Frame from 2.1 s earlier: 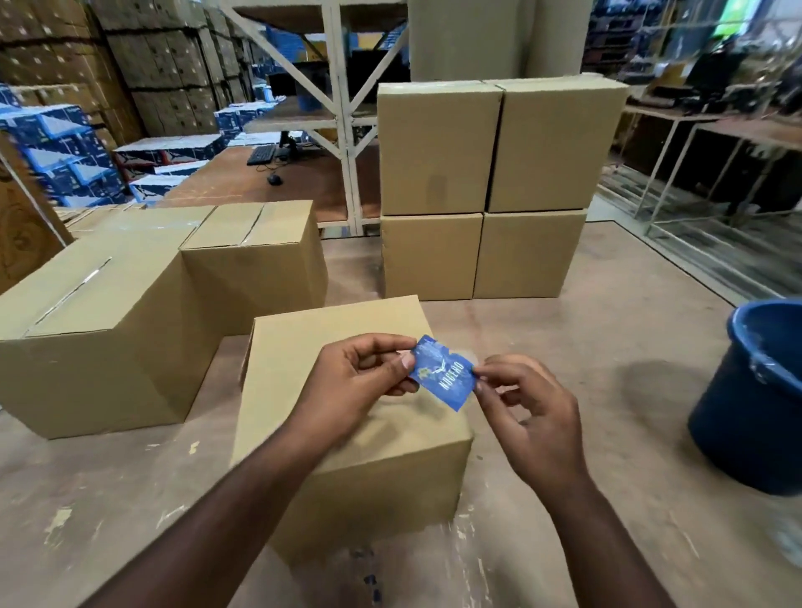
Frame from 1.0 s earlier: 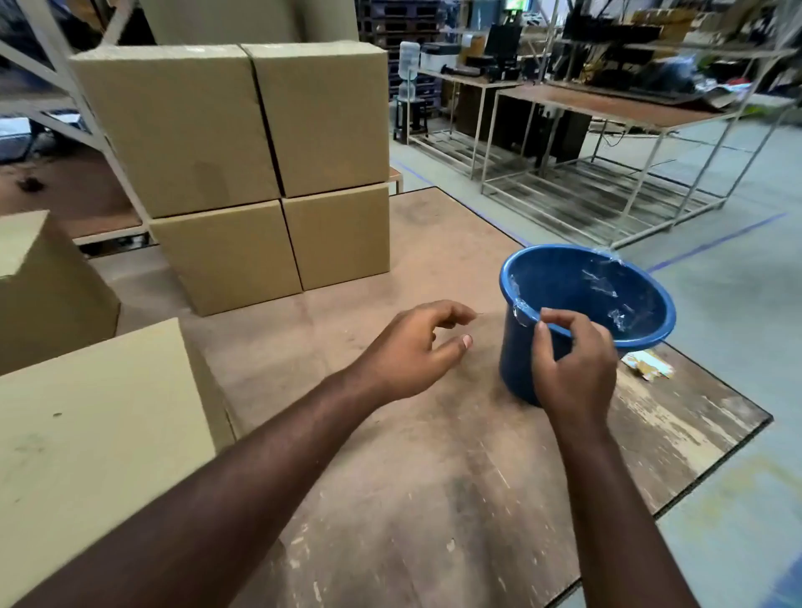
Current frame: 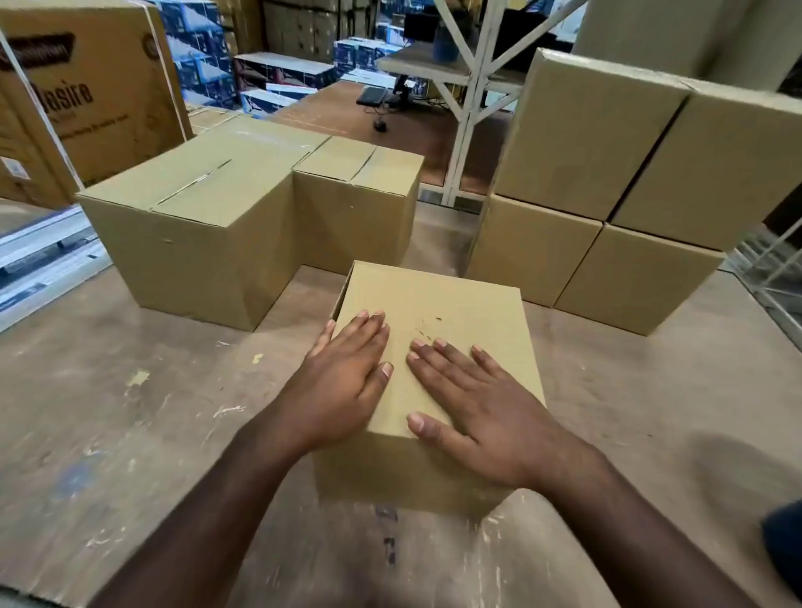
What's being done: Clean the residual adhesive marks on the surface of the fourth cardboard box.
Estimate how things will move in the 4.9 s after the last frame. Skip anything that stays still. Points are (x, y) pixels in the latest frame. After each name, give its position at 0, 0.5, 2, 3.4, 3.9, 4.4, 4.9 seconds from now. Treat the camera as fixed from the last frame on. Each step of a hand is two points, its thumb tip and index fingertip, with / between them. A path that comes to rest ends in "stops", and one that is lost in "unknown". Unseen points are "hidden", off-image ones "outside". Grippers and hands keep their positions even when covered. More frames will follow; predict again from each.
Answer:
left hand: (388, 360)/(388, 317) (369, 344)/(353, 301) (369, 330)/(355, 320) (367, 321)/(361, 292) (358, 318)/(360, 288) (346, 323)/(360, 298) (349, 322)/(363, 300)
right hand: (415, 416)/(409, 349) (405, 386)/(392, 338) (436, 310)/(438, 314) (438, 314)/(440, 307) (456, 334)/(473, 296) (465, 329)/(487, 294) (468, 348)/(486, 307)

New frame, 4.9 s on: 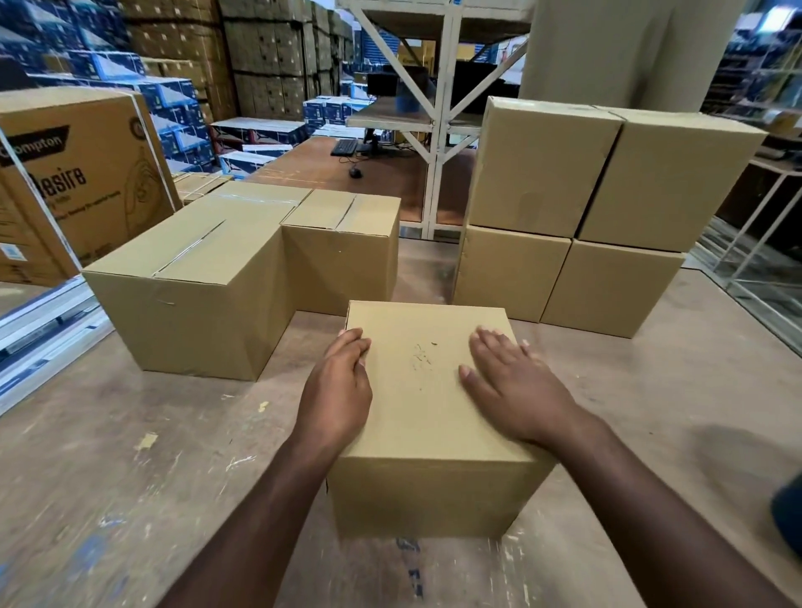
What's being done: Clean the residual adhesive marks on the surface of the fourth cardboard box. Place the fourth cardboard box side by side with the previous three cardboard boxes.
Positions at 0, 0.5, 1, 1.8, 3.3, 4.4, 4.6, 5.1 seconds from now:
cardboard box with folded flaps: (429, 420) (429, 410) (478, 404) (368, 380) (302, 306) stops
taped cardboard box: (541, 168) (541, 168) (541, 168) (541, 168) (541, 168) (550, 160) (553, 150) (565, 180)
left hand: (353, 358)/(363, 337) (351, 356)/(348, 322) (386, 412)/(401, 432) (339, 409)/(303, 321) (432, 224)/(435, 186) (524, 142)/(517, 101) (523, 128)/(508, 108) (508, 207)/(494, 190)
right hand: (464, 368)/(475, 329) (363, 422)/(364, 365) (572, 361)/(568, 340) (416, 430)/(477, 343) (486, 231)/(505, 194) (598, 149)/(637, 119) (610, 130)/(644, 124) (611, 241)/(636, 236)

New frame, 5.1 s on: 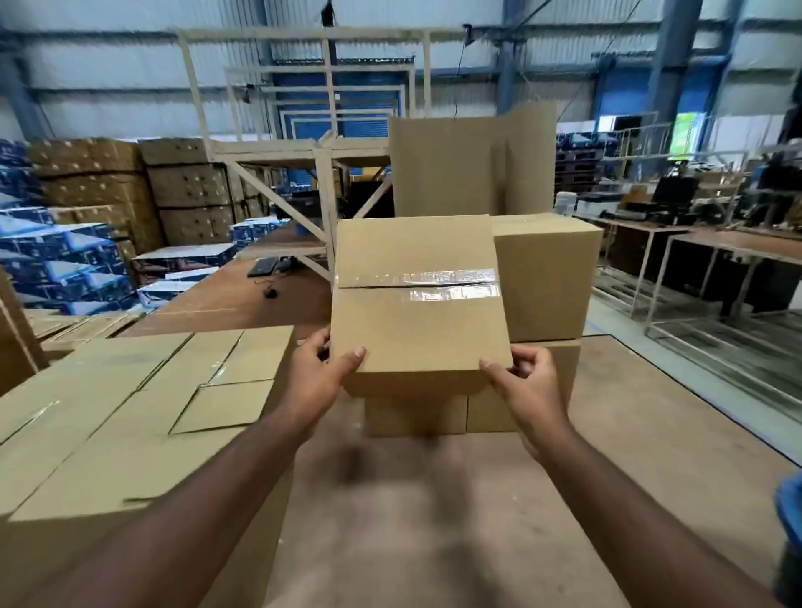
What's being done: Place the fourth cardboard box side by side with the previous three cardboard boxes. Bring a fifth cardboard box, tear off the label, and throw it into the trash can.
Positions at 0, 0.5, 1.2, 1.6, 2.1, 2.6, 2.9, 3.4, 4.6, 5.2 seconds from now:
taped cardboard box: (420, 307) (412, 599) (415, 593) (412, 578) (403, 590) (396, 606) (357, 581) (348, 607) outside outside
left hand: (362, 349)/(348, 328) outside/(300, 584) outside outside outside outside outside outside/(218, 587) (351, 586)/(352, 520) (369, 585)/(375, 536)
right hand: (481, 365)/(506, 353) (537, 587)/(545, 597) outside outside outside outside/(519, 591) outside/(461, 579) (440, 507)/(474, 466) (440, 591)/(443, 586) (419, 560)/(406, 553)

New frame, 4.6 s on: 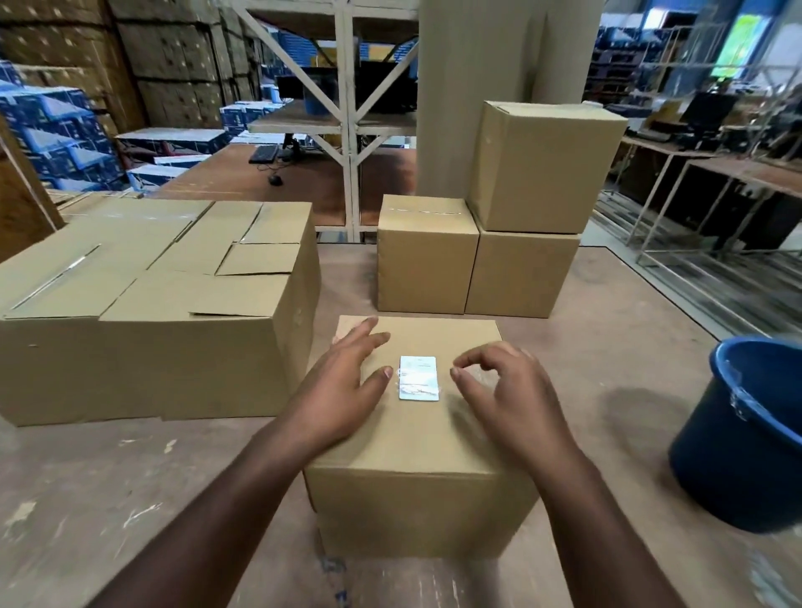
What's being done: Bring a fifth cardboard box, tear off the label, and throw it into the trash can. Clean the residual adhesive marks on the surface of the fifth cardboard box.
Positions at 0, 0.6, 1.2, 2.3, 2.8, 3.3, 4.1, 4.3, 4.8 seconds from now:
taped cardboard box: (420, 439) (419, 436) (419, 434) (443, 423) (443, 423) (443, 423) (443, 423) (414, 428) (402, 434)
white barcode label with blue backing: (419, 377) (419, 379) (421, 372) (461, 354) (736, 374) outside hidden hidden hidden
left hand: (388, 368)/(387, 331) (399, 373)/(401, 348) (401, 372)/(403, 361) (427, 348)/(430, 338) (703, 368)/(705, 352) outside (400, 379)/(411, 344) (355, 393)/(350, 357) (346, 388)/(350, 352)
right hand: (456, 370)/(458, 368) (436, 363)/(426, 360) (445, 351)/(433, 343) (510, 359)/(501, 342) (746, 390)/(766, 381) outside (466, 403)/(458, 356) (411, 414)/(424, 367) (407, 387)/(417, 349)

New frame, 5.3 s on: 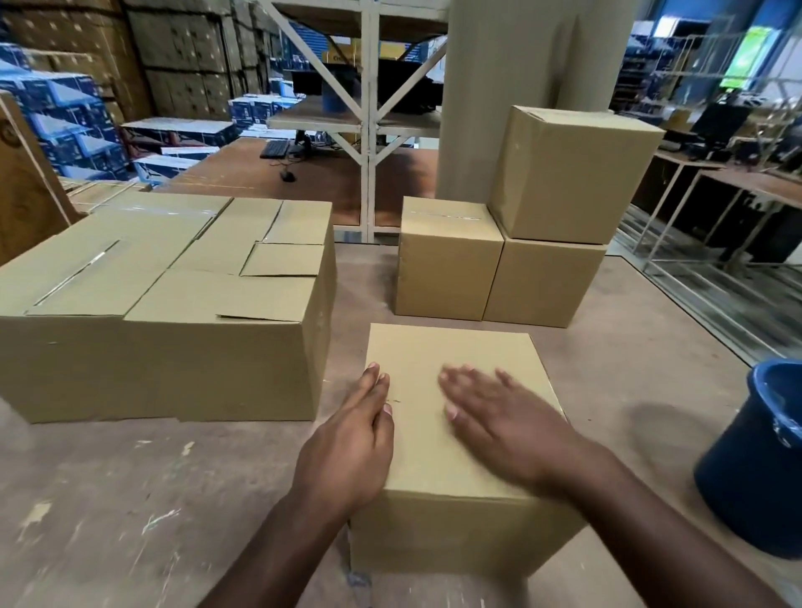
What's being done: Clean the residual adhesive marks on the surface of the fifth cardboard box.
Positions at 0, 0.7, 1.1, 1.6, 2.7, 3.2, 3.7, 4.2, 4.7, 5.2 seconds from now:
taped cardboard box: (445, 451) (442, 451) (441, 454) (442, 454) (439, 461) (444, 461) (457, 459) (550, 446) (578, 405) (246, 273)
left hand: (384, 402)/(387, 364) (383, 401)/(387, 364) (384, 400)/(387, 364) (382, 401)/(387, 364) (382, 401)/(386, 365) (383, 401)/(387, 363) (383, 407)/(389, 368) (410, 465)/(408, 464) (457, 405)/(411, 364) (166, 355)/(136, 272)
right hand: (455, 411)/(442, 369) (457, 413)/(446, 381) (444, 439)/(424, 426) (446, 390)/(442, 394) (448, 404)/(455, 369) (436, 420)/(433, 371) (449, 493)/(428, 421) (652, 442)/(631, 404) (711, 483)/(614, 423) (379, 374)/(399, 320)

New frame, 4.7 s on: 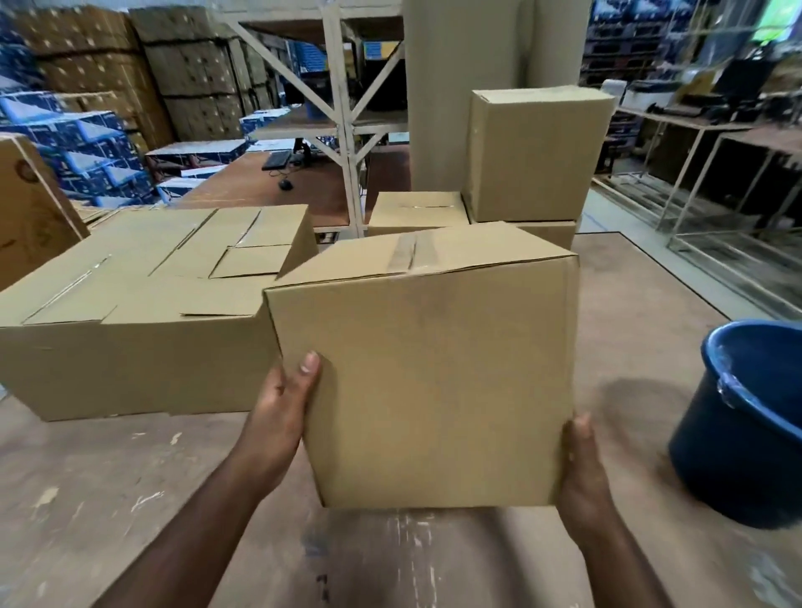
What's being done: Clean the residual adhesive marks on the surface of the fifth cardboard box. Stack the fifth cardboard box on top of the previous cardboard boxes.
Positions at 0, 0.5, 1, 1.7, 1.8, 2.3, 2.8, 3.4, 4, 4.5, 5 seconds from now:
taped cardboard box: (432, 364) (262, 267) (97, 163) (145, 167) (153, 165) (168, 187) (163, 190) (152, 186) (152, 186) (152, 186) hidden
left hand: (312, 367)/(318, 342) (71, 338)/(66, 275) outside (28, 195)/outside (38, 190)/(1, 141) (74, 229)/(58, 199) (64, 248)/(53, 226) outside (228, 314)/(236, 295) (483, 223)/(486, 200) (522, 155)/(483, 123)
right hand: (569, 431)/(521, 388) (256, 346)/(295, 301) (87, 213)/(120, 161) (122, 201)/(137, 152) (129, 198)/(142, 152) (143, 228)/(169, 192) (145, 238)/(164, 213) (53, 280)/(52, 256) (299, 289)/(302, 268) (557, 191)/(570, 170) (583, 152)/(612, 146)

